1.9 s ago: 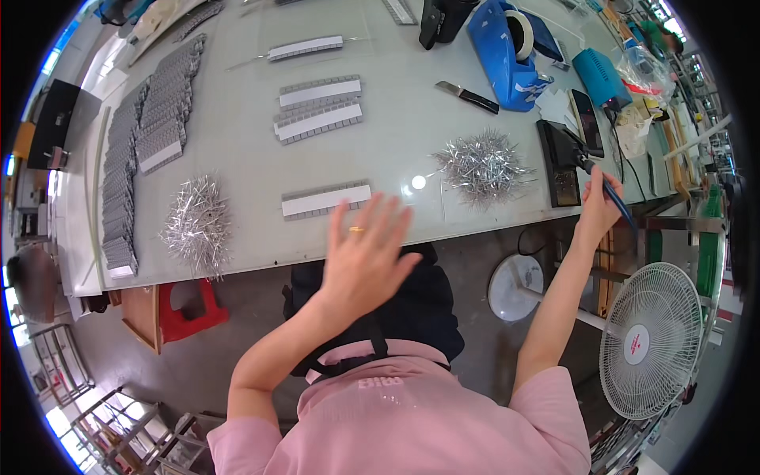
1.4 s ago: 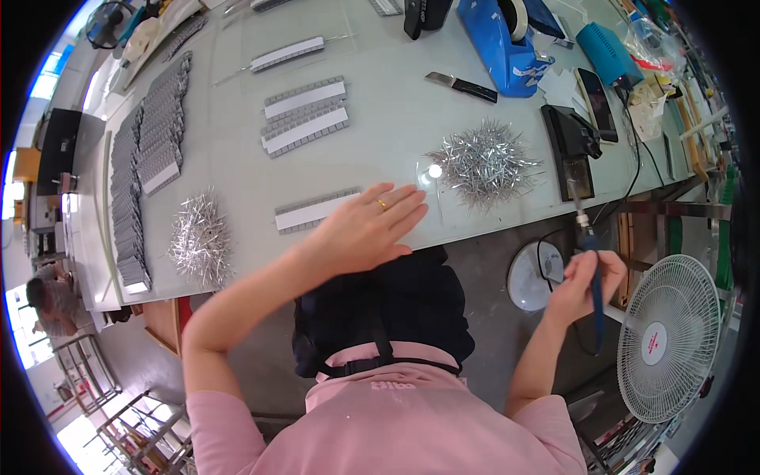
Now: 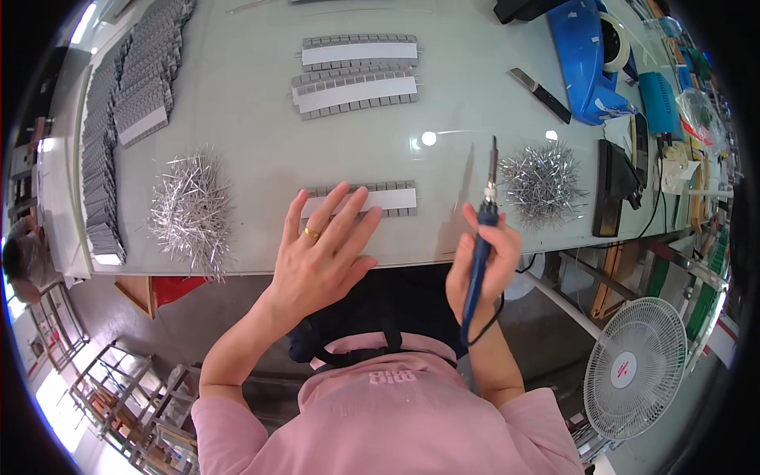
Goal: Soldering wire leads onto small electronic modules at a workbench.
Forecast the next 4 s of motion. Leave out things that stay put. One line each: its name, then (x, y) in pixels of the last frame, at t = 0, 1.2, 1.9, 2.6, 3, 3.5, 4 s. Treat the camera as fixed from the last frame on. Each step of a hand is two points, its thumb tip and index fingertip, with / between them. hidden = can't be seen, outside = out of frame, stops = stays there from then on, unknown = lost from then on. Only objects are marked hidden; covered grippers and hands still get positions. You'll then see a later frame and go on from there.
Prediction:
blue-handled soldering iron: (487, 218) (503, 269) (501, 258) (510, 252) (501, 256) (427, 257) (392, 247)
long silver wire lead: hidden hidden hidden hidden (273, 203) (280, 208) (293, 206)
left hand: (364, 259)/(377, 213) (371, 257)/(391, 214) (362, 260)/(369, 212) (305, 246)/(282, 205) (306, 245)/(276, 207) (317, 248)/(305, 204) (324, 251)/(309, 202)
right hand: (464, 240)/(482, 234) (505, 276)/(517, 269) (504, 265)/(512, 262) (518, 258)/(524, 256) (516, 264)/(523, 255) (436, 268)/(450, 252) (395, 255)/(405, 243)

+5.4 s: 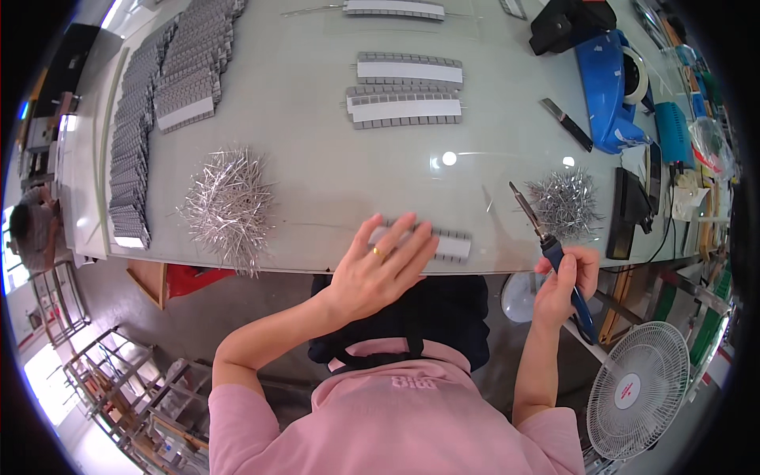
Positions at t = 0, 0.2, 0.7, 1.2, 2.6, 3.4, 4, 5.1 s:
blue-handled soldering iron: (553, 252) (562, 243) (555, 242) (553, 242) (526, 277) (515, 270) (511, 272) (531, 261)
grey module with white stripe: (420, 241) (418, 279) (390, 7) stops
grey module with white stripe: (406, 110) (406, 110) (406, 110) (406, 110) (406, 210) (414, 207) stops
left hand: (416, 275)/(428, 237) (407, 284)/(429, 268) (385, 7)/outside (398, 133)/(412, 99) (415, 255)/(458, 210) (412, 268)/(430, 222) (413, 268)/(434, 223) (283, 235)/(268, 186)
right hand: (569, 255)/(567, 250) (579, 250)/(574, 245) (568, 252)/(565, 246) (562, 250)/(562, 244) (535, 283)/(540, 279) (524, 269)/(526, 273) (515, 274)/(523, 276) (542, 269)/(546, 264)

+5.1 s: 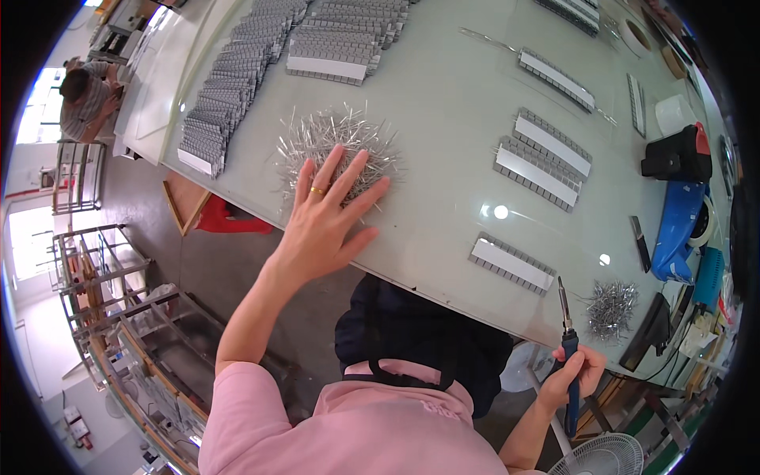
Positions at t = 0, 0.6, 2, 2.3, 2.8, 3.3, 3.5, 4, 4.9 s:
blue-handled soldering iron: (570, 344) (529, 332) (575, 327) (582, 346) (595, 338) (589, 338) (590, 336) (589, 333) (553, 307)
grey module with white stripe: (513, 264) (513, 264) (513, 264) (513, 264) (491, 323) (562, 80) stops
long silver wire lead: hidden (429, 225) (418, 223) (418, 223) (424, 257) hidden hidden hidden hidden
left hand: (376, 232)/(387, 181) (433, 275)/(447, 232) (484, 312)/(504, 261) (491, 332)/(515, 262) (470, 324)/(494, 315) (550, 75)/(568, 68) (545, 87)/(563, 77) (515, 194)/(541, 174) (470, 305)/(499, 276)
right hand: (577, 354)/(579, 351) (536, 341)/(545, 333) (586, 340)/(586, 331) (590, 354)/(592, 347) (602, 350)/(602, 344) (595, 349)/(594, 343) (596, 348)/(594, 341) (595, 343)/(594, 337) (533, 314)/(564, 316)

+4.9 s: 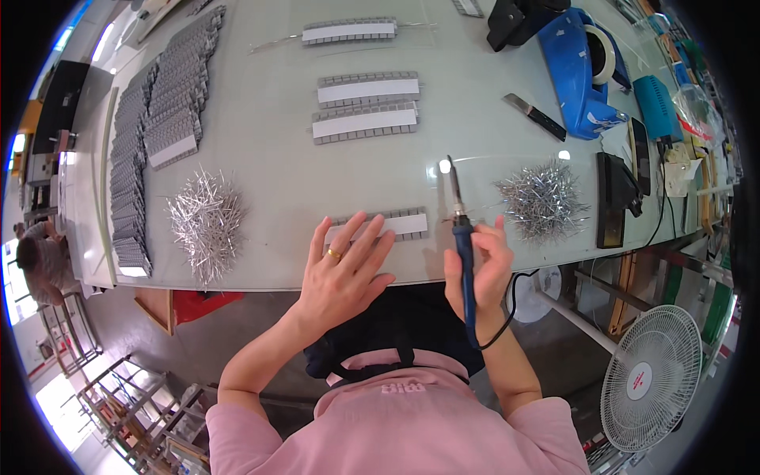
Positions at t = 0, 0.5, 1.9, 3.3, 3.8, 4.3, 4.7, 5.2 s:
blue-handled soldering iron: (463, 235) (506, 282) (523, 276) (389, 291) (503, 241) (530, 251) stops
grey module with white stripe: (376, 228) (376, 228) (376, 228) (376, 228) (376, 228) (386, 237) (386, 239) (391, 242)
left hand: (385, 275)/(391, 236) (387, 275)/(398, 241) (287, 276)/(276, 246) (337, 282)/(329, 251) (411, 300)/(395, 246) (410, 290)/(395, 232) (407, 286)/(394, 232) (405, 286)/(404, 240)
right hand: (447, 252)/(478, 238) (507, 288)/(519, 279) (532, 287)/(537, 277) (393, 295)/(396, 285) (521, 255)/(519, 241) (543, 259)/(546, 250) (540, 256)/(543, 246) (541, 254)/(543, 244)

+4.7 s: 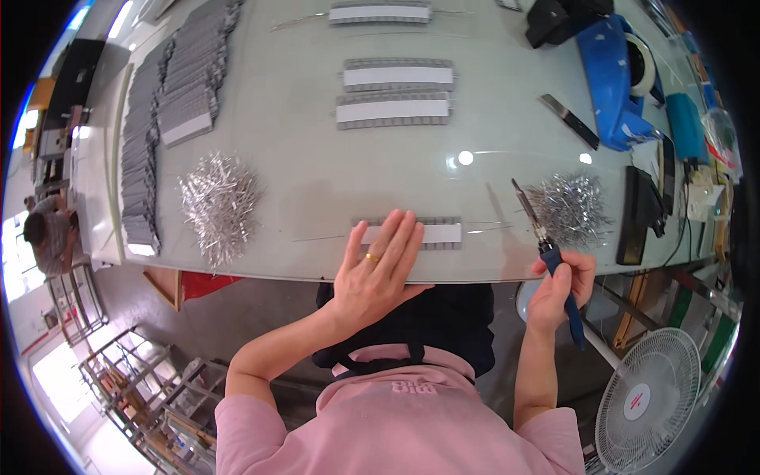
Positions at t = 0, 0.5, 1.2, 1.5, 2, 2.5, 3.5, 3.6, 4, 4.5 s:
blue-handled soldering iron: (551, 256) (552, 254) (567, 244) (563, 241) (561, 238) (560, 241) (517, 284) (516, 282) (514, 280) (522, 272)
grey module with white stripe: (406, 234) (412, 237) (382, 26) (379, 12) stops
long silver wire lead: (321, 239) (328, 237) (278, 64) hidden hidden hidden hidden hidden hidden hidden
left hand: (422, 282)/(414, 226) (420, 281)/(423, 235) (371, 51)/(388, 27) (375, 21)/(387, 3) (384, 34)/(390, 2) (394, 137)/(407, 101) (410, 272)/(422, 230) (410, 272)/(423, 230) unknown
right hand: (561, 266)/(564, 255) (562, 265)/(565, 253) (574, 255)/(576, 247) (570, 254)/(573, 247) (569, 252)/(570, 245) (567, 251)/(571, 244) (518, 293)/(529, 285) (521, 290)/(529, 284) (516, 288)/(525, 281) (527, 276)/(533, 272)

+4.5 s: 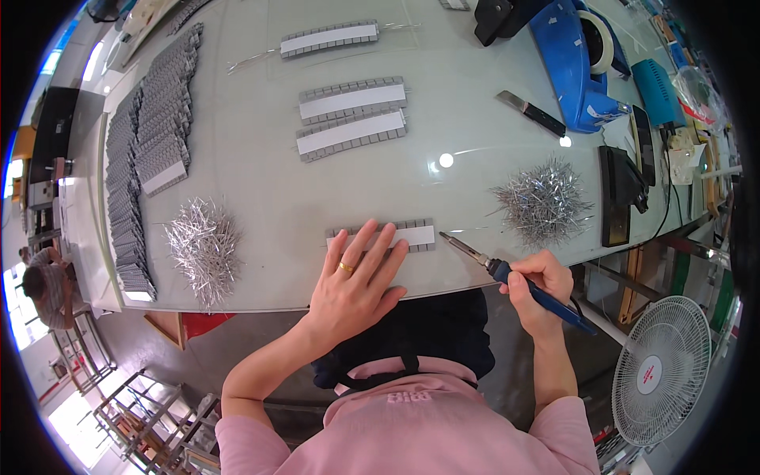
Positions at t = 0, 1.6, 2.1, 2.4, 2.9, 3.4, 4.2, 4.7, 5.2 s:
blue-handled soldering iron: (503, 273) (430, 287) (406, 279) (397, 278) (397, 275) (521, 243) (539, 238) (531, 244) (530, 244)
grey module with white stripe: (381, 239) (381, 239) (381, 239) (381, 239) (381, 239) (381, 239) (401, 294) (324, 36) (329, 40)
long silver wire lead: hidden (277, 245) (301, 250) (303, 249) (294, 248) (294, 248) (319, 268) hidden hidden
left hand: (396, 289)/(404, 245) (336, 289)/(312, 246) (341, 293)/(327, 246) (342, 294)/(328, 247) (307, 292)/(288, 257) (417, 303)/(391, 237) (397, 303)/(416, 286) (318, 44)/(330, 21) (335, 57)/(340, 21)
right hand: (508, 276)/(514, 271) (436, 300)/(447, 283) (412, 288)/(421, 272) (403, 285)/(408, 274) (400, 279)/(405, 269) (536, 247)/(534, 241) (551, 243)/(549, 238) (538, 252)/(542, 245) (536, 253)/(541, 245)

